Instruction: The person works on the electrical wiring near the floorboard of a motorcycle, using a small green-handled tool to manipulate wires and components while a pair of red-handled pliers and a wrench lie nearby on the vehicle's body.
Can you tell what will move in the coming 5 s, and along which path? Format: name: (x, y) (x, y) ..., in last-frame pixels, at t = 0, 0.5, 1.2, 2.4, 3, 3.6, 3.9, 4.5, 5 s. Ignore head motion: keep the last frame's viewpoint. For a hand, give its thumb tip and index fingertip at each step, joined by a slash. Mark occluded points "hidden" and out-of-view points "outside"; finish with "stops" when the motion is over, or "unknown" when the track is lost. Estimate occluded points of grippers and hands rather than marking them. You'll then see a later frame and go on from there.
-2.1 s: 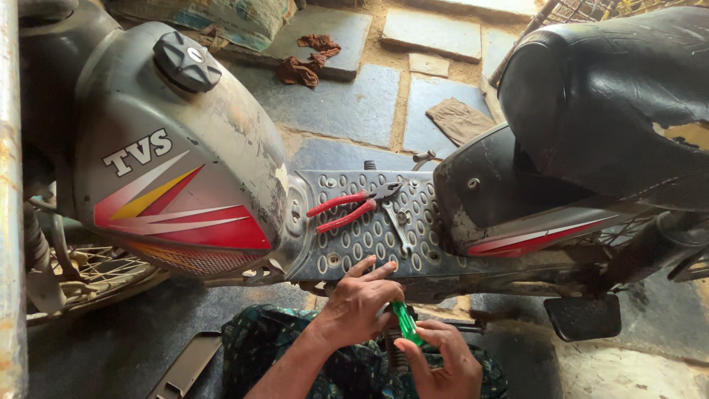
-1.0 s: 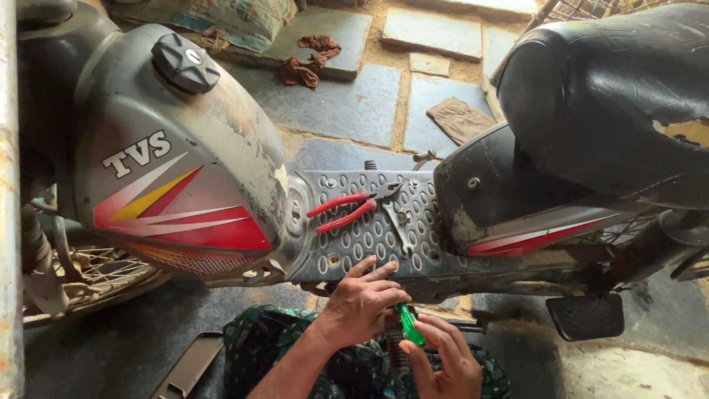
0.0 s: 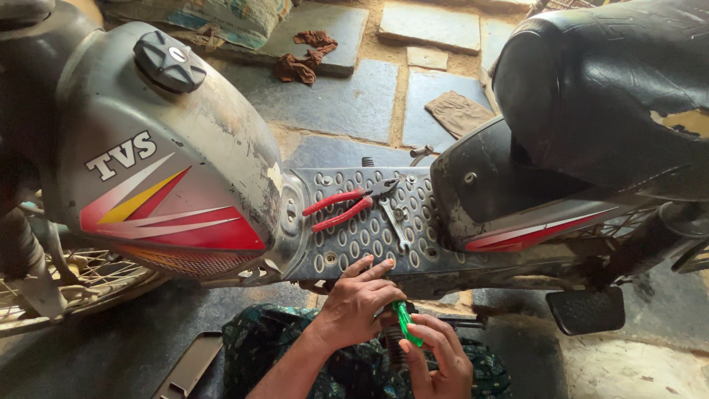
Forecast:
right hand: (407, 341)/(409, 327) (408, 340)/(410, 325) (408, 338)/(410, 325) (407, 339)/(410, 326) (398, 343)/(416, 329) (419, 343)/(414, 330) (407, 339)/(417, 328) (401, 339)/(420, 337) (410, 340)/(411, 323)

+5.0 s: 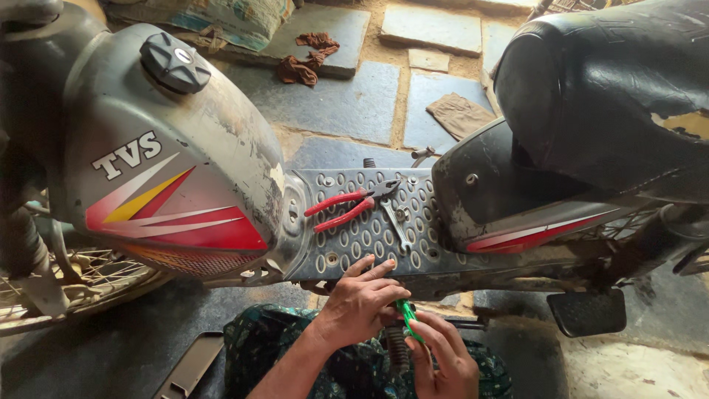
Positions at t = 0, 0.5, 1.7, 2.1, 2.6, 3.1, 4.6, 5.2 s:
left hand: (395, 316)/(405, 294) (396, 315)/(399, 297) (390, 315)/(400, 297) (386, 313)/(401, 295) (385, 314)/(400, 296) (390, 316)/(400, 297) (392, 328)/(398, 308) (397, 321)/(395, 300)
right hand: (411, 339)/(413, 322) (401, 342)/(410, 327) (402, 336)/(412, 325) (403, 335)/(412, 324) (402, 336)/(412, 325) (403, 336)/(413, 326) (387, 342)/(409, 339) (417, 351)/(415, 332)

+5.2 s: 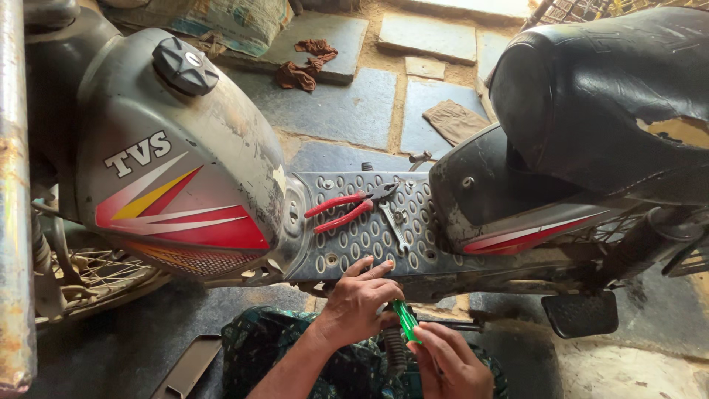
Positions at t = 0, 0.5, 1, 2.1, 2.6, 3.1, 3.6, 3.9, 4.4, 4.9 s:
green-handled screwdriver: (407, 321) (408, 322) (412, 319) (421, 323) (421, 322) (424, 318) (435, 312) (434, 313) (432, 318) (432, 319)
left hand: (398, 319)/(396, 299) (402, 318)/(398, 298) (392, 309)/(408, 292) (419, 321)/(417, 310) (407, 322)/(417, 311) (421, 322)/(418, 302) (414, 306)/(426, 296) (416, 309)/(426, 299) (415, 314)/(423, 301) (413, 313)/(420, 303)
right hand: (418, 349)/(416, 330) (421, 352)/(411, 327) (423, 344)/(420, 320) (421, 339)/(431, 324) (421, 328)/(432, 335) (442, 322)/(438, 325) (444, 328)/(440, 329) (433, 329)/(453, 322) (438, 335)/(442, 312) (433, 333)/(442, 315)

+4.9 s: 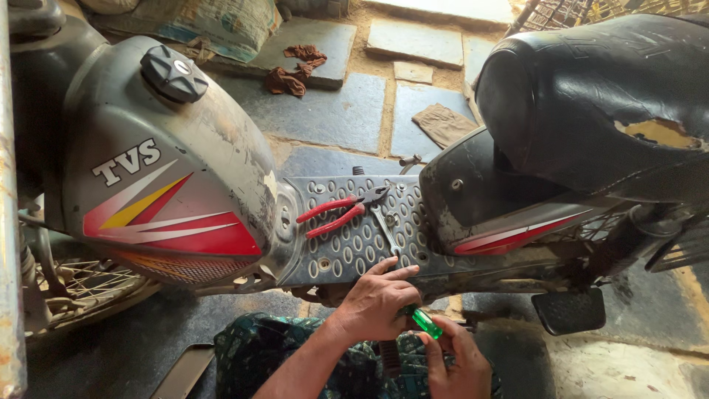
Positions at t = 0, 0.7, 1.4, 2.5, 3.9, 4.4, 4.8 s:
green-handled screwdriver: (424, 323) (423, 325) (425, 319) (426, 321) (418, 323) (438, 310) (424, 323)
left hand: (405, 317)/(412, 307) (404, 325)/(412, 307) (404, 314)/(416, 304) (406, 316)/(417, 306) (407, 326)/(409, 306) (420, 323)/(420, 307) (413, 331)/(415, 311)
right hand: (426, 337)/(434, 318) (423, 332)/(443, 349) (425, 334)/(439, 330) (421, 339)/(436, 312) (419, 337)/(430, 323) (444, 320)/(447, 304) (431, 337)/(440, 323)

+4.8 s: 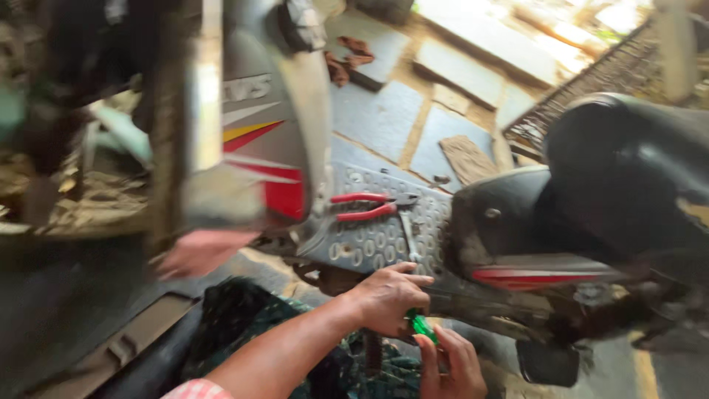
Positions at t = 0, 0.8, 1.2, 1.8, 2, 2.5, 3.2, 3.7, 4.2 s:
green-handled screwdriver: (422, 328) (414, 325) (425, 325) (430, 310) (429, 310) (433, 300) (431, 299) (418, 291) (427, 291)
left hand: (411, 332)/(416, 314) (411, 325)/(429, 307) (407, 328)/(432, 303) (411, 316)/(433, 301) (413, 313)/(431, 293) (416, 310)/(431, 290) (412, 297)/(432, 287) (416, 307)/(434, 293) (410, 297)/(429, 284)
right hand: (425, 343)/(437, 332) (415, 343)/(425, 321) (418, 333)/(439, 330) (424, 317)/(449, 319) (432, 321)/(450, 304) (438, 308)/(453, 295) (419, 283)/(442, 297) (459, 322)/(483, 281) (426, 277)/(440, 242)

